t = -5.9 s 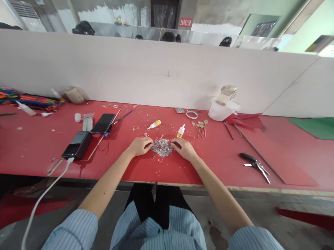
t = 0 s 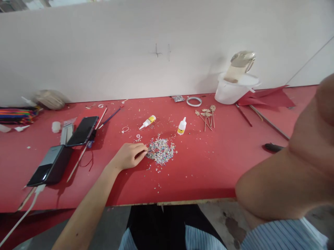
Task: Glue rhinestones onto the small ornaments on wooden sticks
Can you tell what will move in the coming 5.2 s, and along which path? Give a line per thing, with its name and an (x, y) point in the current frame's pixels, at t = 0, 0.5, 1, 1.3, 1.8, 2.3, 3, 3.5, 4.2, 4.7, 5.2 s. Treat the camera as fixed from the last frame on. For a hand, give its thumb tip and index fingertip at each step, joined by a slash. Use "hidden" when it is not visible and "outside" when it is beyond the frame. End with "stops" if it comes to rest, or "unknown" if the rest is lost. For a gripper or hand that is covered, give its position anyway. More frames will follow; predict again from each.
left hand: (146, 152)/(148, 152) (146, 152)/(148, 152) (146, 152)/(147, 153) (146, 152)/(148, 153) (146, 151)/(147, 152) (146, 151)/(148, 151) (150, 152)/(151, 153) (151, 151)/(151, 153) (157, 147)/(155, 148) (155, 148)/(153, 150) (153, 150)/(152, 152)

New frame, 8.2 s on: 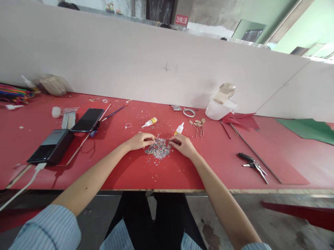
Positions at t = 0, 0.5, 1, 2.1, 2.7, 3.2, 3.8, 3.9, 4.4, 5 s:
left hand: (155, 142)/(154, 145) (156, 142)/(154, 144) (156, 142)/(155, 145) (156, 141)/(156, 143) (156, 141)/(155, 143) (155, 143)/(155, 145) (155, 138)/(153, 142) (155, 138)/(153, 142) stops
right hand: (171, 142)/(170, 142) (170, 144)/(169, 144) (171, 143)/(169, 143) (171, 140)/(170, 140) (169, 136)/(167, 135) (165, 140)/(163, 140) (164, 143)/(162, 143) (163, 142)/(161, 141) (161, 138)/(160, 138) (163, 139)/(161, 139)

